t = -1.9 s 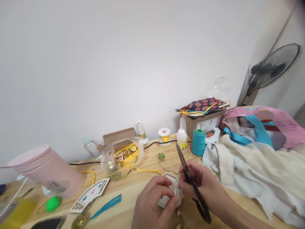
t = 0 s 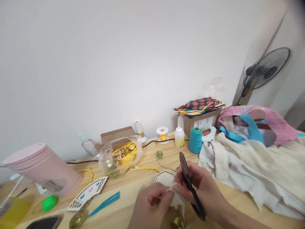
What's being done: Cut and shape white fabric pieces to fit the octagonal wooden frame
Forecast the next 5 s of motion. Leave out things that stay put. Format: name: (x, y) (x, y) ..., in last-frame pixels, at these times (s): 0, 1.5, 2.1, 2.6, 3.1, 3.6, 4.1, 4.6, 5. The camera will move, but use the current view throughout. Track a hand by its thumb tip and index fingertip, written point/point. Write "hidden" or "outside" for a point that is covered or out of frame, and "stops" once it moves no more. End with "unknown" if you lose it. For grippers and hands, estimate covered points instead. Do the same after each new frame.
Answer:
black scissors: (188, 179) (182, 201) (182, 186) (176, 191) (180, 186) (185, 187) (186, 175) stops
rounded white fabric piece: (175, 197) (167, 194) (145, 175) (151, 178) (154, 181) (168, 194) (172, 193) stops
left hand: (173, 189)/(175, 194) (173, 196)/(163, 175) (151, 173)/(138, 163) (156, 176)/(142, 163) (157, 176)/(144, 163) (171, 191)/(173, 178) (176, 194)/(180, 186) (173, 187)/(176, 186) (174, 190)/(177, 190)
right hand: (177, 189)/(180, 179) (179, 202)/(176, 209) (175, 200)/(170, 181) (173, 209)/(169, 189) (173, 197)/(172, 191) (178, 196)/(171, 178) (176, 183)/(174, 174) stops

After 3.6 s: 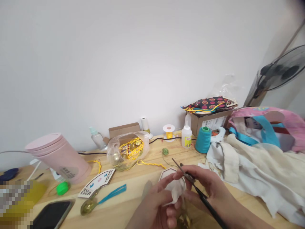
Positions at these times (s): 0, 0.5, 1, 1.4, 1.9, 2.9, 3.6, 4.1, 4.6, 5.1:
black scissors: (194, 184) (196, 173) (197, 175) (195, 174) (203, 167) (205, 162) stops
rounded white fabric piece: (175, 190) (180, 189) (178, 188) (180, 189) (170, 182) (174, 189) (176, 188) (175, 191) stops
left hand: (179, 188)/(180, 176) (184, 191)/(188, 184) (181, 184)/(184, 183) (182, 186)/(185, 187) (171, 177)/(175, 177) (182, 185)/(184, 185) (183, 185)/(185, 184) (182, 185)/(181, 187) (182, 188)/(184, 193) (181, 186)/(184, 191)
right hand: (186, 193)/(179, 175) (184, 180)/(182, 171) (184, 182)/(181, 172) (183, 182)/(180, 171) (206, 171)/(198, 159) (185, 186)/(181, 192) (187, 187)/(184, 193) (186, 189)/(183, 196) (189, 186)/(186, 194) (189, 187)/(186, 194)

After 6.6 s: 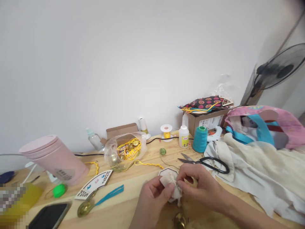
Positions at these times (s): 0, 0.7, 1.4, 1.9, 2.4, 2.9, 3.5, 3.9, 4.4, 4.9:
black scissors: (201, 162) (198, 169) (222, 183) (189, 220) (192, 203) (194, 203) (198, 202) (198, 203) (193, 204) (196, 205)
rounded white fabric piece: (172, 186) (165, 180) (158, 178) (155, 175) (163, 181) (164, 185) (168, 183) (166, 179) (168, 181) (171, 186)
left hand: (175, 184)/(179, 179) (168, 179)/(169, 176) (164, 177)/(162, 173) (161, 177)/(156, 171) (171, 184)/(167, 178) (175, 187)/(170, 181) (172, 184)/(171, 179) (169, 180)/(169, 176) (171, 183)/(170, 175) (176, 187)/(176, 181)
right hand: (181, 182)/(179, 189) (218, 179)/(210, 177) (221, 202)/(208, 180) outside/(180, 227) (188, 223)/(185, 208) (188, 219)/(194, 216) (196, 225)/(198, 211) (197, 228)/(197, 211) (190, 225)/(191, 213) (192, 220)/(200, 219)

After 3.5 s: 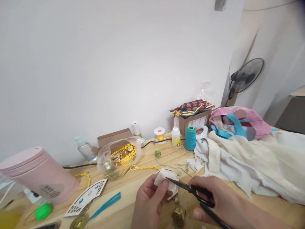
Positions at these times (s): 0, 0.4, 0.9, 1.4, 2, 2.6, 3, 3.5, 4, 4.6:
black scissors: (193, 191) (192, 192) (188, 194) (191, 195) (195, 193) (196, 194) (195, 196) (207, 197) (221, 190) (226, 183)
rounded white fabric piece: (165, 180) (164, 176) (165, 178) (169, 181) (172, 184) (174, 188) (176, 192) (188, 194) (208, 188) (209, 183)
left hand: (169, 180)/(168, 176) (167, 177)/(166, 173) (168, 179)/(167, 172) (173, 182)/(172, 176) (169, 178)/(173, 181) (172, 179)/(177, 183) (175, 182)/(179, 184) (185, 184)/(190, 189) (206, 177)/(210, 183) (210, 173)/(213, 181)
right hand: (193, 213)/(194, 201) (193, 215)/(192, 202) (188, 214)/(187, 204) (189, 210)/(196, 208) (194, 208)/(205, 207) (196, 225)/(203, 206) (190, 215)/(204, 209) (205, 223)/(216, 212) (213, 204)/(226, 204) (228, 216)/(226, 197)

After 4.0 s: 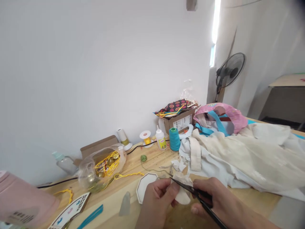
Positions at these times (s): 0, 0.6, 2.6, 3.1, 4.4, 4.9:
black scissors: (194, 192) (199, 185) (180, 171) stops
rounded white fabric piece: (182, 193) (183, 187) hidden (154, 195) (148, 197) (149, 192)
left hand: (180, 181)/(186, 187) (184, 177)/(187, 185) unknown
right hand: (189, 207)/(201, 205) (199, 218)/(201, 197) (159, 162)/(165, 173) (155, 175)/(157, 179) (150, 193)/(148, 193) (152, 189)/(151, 189)

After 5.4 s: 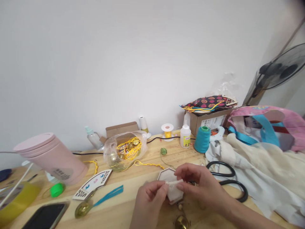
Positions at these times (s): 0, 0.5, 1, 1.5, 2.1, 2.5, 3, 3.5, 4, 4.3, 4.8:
rounded white fabric piece: (174, 188) (173, 189) (172, 187) (174, 188) (172, 185) (191, 167) (178, 172) (170, 181) (166, 182) (175, 187) (174, 190)
small white fabric square: hidden hidden hidden hidden (186, 157) (195, 149) (181, 167) (185, 162) (181, 159) (174, 171) (176, 179)
left hand: (171, 183)/(177, 186) (173, 184)/(169, 179) (172, 186)/(168, 178) (172, 186)/(170, 183) (172, 184)/(169, 176) (187, 170)/(192, 165) (182, 168)/(184, 168) (172, 180)/(169, 180) (170, 180)/(168, 183) (171, 186)/(171, 188) (174, 189)/(176, 191)
right hand: (176, 185)/(175, 178) (173, 194)/(174, 182) (174, 191)/(174, 178) (176, 191)/(173, 185) (190, 154)/(189, 159) (199, 146)/(198, 147) (183, 166)/(181, 162) (187, 161)/(184, 162) (186, 159)/(186, 162) (180, 169)/(177, 170) (180, 176)/(180, 178)

